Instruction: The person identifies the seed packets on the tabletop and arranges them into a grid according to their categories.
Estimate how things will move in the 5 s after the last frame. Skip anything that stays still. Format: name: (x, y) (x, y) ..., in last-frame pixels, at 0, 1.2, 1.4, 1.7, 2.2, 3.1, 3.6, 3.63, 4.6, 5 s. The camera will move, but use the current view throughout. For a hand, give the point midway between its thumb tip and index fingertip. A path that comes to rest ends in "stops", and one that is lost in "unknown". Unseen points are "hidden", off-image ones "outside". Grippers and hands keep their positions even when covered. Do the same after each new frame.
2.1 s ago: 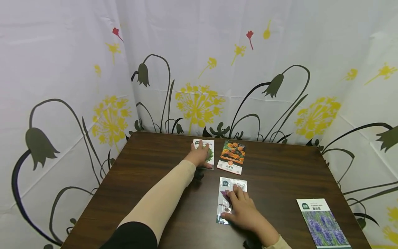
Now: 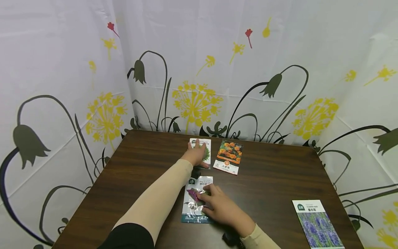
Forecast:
right hand: (192, 199) (188, 203) (188, 203) (188, 202) (192, 198) (238, 197) (285, 202) (287, 203) (296, 221) (295, 221)

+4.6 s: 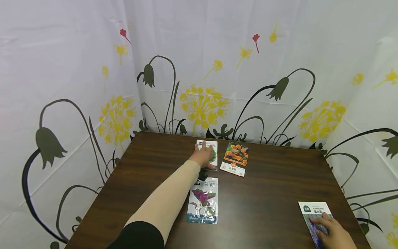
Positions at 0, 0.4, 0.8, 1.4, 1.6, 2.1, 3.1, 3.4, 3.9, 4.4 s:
lavender seed packet: (323, 225) (323, 226) (321, 225) (310, 222) (304, 219) (291, 212) (263, 205) (255, 205) (249, 204) (240, 205)
right hand: (303, 223) (303, 223) (300, 222) (292, 218) (287, 216) (275, 208) (249, 200) (243, 201) (240, 202) (233, 203)

